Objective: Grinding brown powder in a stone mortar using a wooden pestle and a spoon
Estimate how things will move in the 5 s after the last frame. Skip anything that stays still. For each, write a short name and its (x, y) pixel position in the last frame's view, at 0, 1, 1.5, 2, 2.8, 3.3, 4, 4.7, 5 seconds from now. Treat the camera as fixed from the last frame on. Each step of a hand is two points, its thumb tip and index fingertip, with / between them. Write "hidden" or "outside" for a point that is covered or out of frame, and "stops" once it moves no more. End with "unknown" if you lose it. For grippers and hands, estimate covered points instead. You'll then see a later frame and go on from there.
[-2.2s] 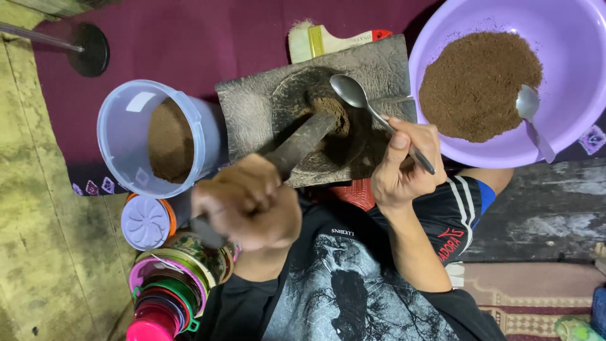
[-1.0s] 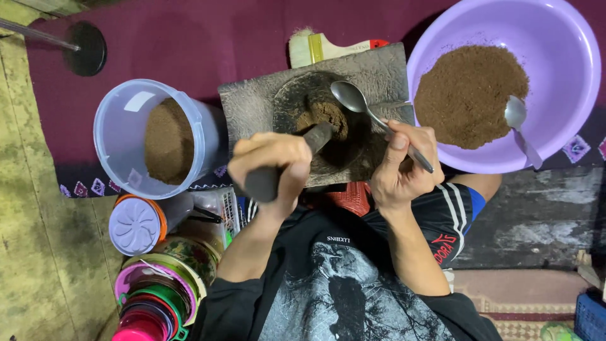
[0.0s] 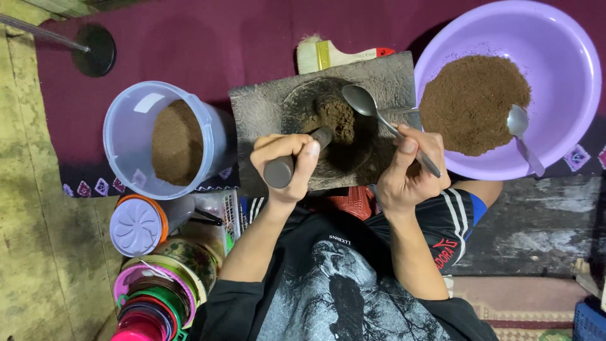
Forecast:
dark wooden pestle: (303, 152) (288, 144) (321, 149) (318, 141) (266, 137) (290, 137) (287, 167) (294, 157) (262, 178)
dark metal spoon: (388, 127) (385, 122) (389, 121) (401, 123) (394, 128) (368, 123) (359, 140) stops
left hand: (317, 137)/(296, 169) (311, 152)/(290, 173) (336, 140)/(325, 165) (330, 126)/(322, 152) (268, 140)/(256, 176) (306, 133)/(289, 165) (315, 172)/(295, 197) (313, 157)/(300, 180) (291, 203)/(272, 228)
right hand: (413, 136)/(400, 124) (412, 134)/(399, 123) (414, 132)/(403, 124) (436, 127)/(420, 122) (423, 150)/(407, 138) (385, 144)/(378, 133) (377, 155)/(366, 144) (375, 156)/(366, 145) (379, 153)/(368, 142)

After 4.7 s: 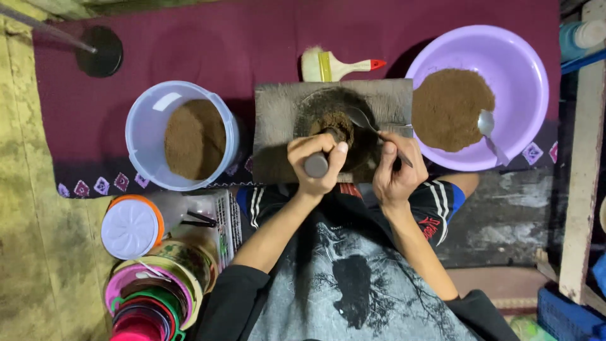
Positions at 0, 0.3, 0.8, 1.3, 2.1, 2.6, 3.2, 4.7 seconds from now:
dark wooden pestle: (324, 149) (312, 159) (324, 156) (320, 154) (328, 140) (326, 146) (332, 149) (320, 141)
left hand: (340, 148)/(329, 168) (339, 176)/(318, 199) (341, 157)/(324, 178) (334, 146)/(322, 165) (354, 143)/(332, 161) (335, 134)/(322, 163) (359, 157)/(334, 178) (336, 132)/(316, 155)
right hand: (389, 147)/(380, 140) (393, 144)/(381, 137) (388, 146)/(379, 139) (387, 148)/(376, 140) (389, 128)/(379, 122) (388, 126)/(378, 122) (389, 126)/(379, 122) (385, 141)/(379, 138)

